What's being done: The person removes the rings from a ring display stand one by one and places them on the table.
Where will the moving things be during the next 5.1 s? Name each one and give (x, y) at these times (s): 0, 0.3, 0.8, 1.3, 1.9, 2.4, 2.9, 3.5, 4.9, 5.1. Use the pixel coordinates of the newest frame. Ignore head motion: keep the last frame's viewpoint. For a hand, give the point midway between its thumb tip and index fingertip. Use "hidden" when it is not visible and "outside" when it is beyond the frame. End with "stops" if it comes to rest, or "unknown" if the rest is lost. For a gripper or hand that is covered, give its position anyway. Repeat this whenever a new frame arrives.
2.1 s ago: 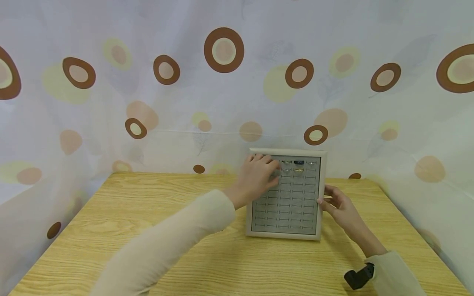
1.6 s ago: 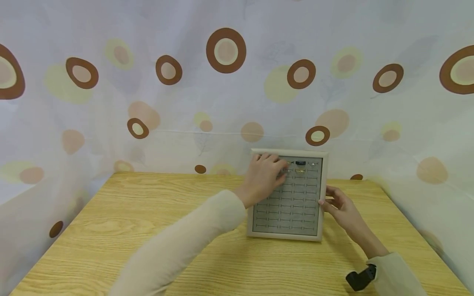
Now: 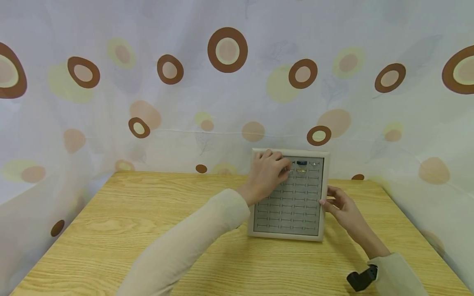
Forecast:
thin silver ring: (290, 171) (290, 171) (281, 169) (249, 172) (229, 201) (227, 217) (228, 222) stops
left hand: (292, 169) (293, 169) (283, 168) (254, 171) (235, 199) (233, 215) (233, 221) (234, 220) (265, 175) (272, 172)

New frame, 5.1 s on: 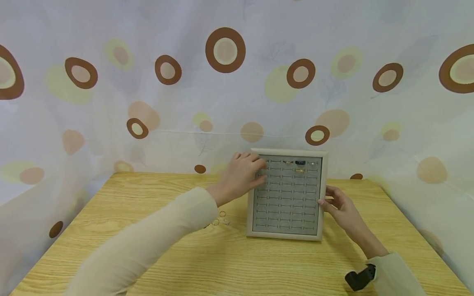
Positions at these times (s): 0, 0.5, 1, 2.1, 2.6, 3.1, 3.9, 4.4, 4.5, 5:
gold ring with dark detail: (287, 162) (287, 162) (288, 162) (288, 162) (289, 162) (290, 162) (268, 169) (228, 179) (222, 183) (205, 201)
left hand: (270, 172) (286, 166) (291, 162) (291, 160) (291, 161) (292, 160) (271, 170) (232, 180) (227, 183) (211, 201)

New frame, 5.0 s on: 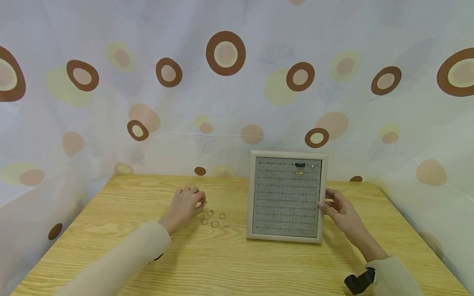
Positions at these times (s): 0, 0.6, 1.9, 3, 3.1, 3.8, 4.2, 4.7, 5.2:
left hand: (211, 202) (208, 210) (219, 197) (262, 183) (267, 183) (296, 174) (302, 173) stops

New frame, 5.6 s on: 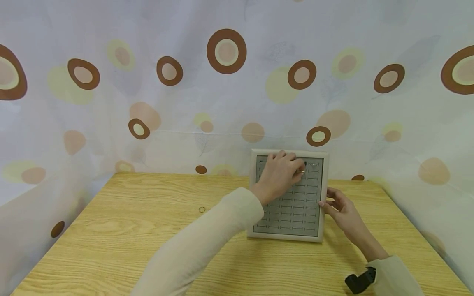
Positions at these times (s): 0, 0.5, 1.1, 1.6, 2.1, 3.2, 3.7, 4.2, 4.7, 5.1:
gold ring with pale stone: (302, 172) (302, 171) (298, 172) (269, 181) (236, 188) (199, 215) (198, 215) (198, 215) hidden hidden
left hand: (306, 171) (306, 171) (301, 171) (274, 180) (242, 189) (208, 212) (206, 215) (205, 215) (214, 207) (229, 199)

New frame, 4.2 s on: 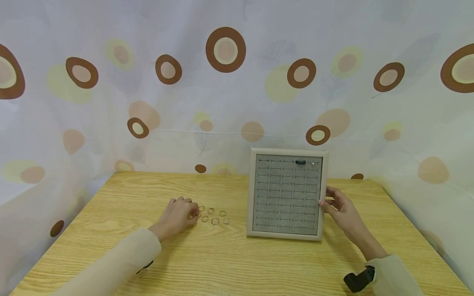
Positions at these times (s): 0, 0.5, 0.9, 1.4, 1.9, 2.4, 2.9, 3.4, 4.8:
left hand: (204, 214) (213, 206) (228, 198) (248, 190) (270, 187) (288, 173) (300, 165) (302, 162) (305, 162)

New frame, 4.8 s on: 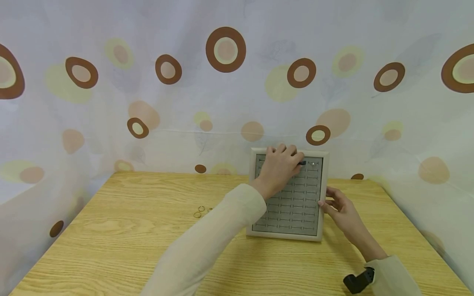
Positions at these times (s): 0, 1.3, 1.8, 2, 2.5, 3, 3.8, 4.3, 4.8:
chunky black ring: (301, 163) (300, 162) (297, 163) (289, 165) (260, 174) (220, 192) (192, 207) stops
left hand: (305, 162) (303, 161) (300, 163) (292, 165) (263, 175) (226, 194) (200, 209) stops

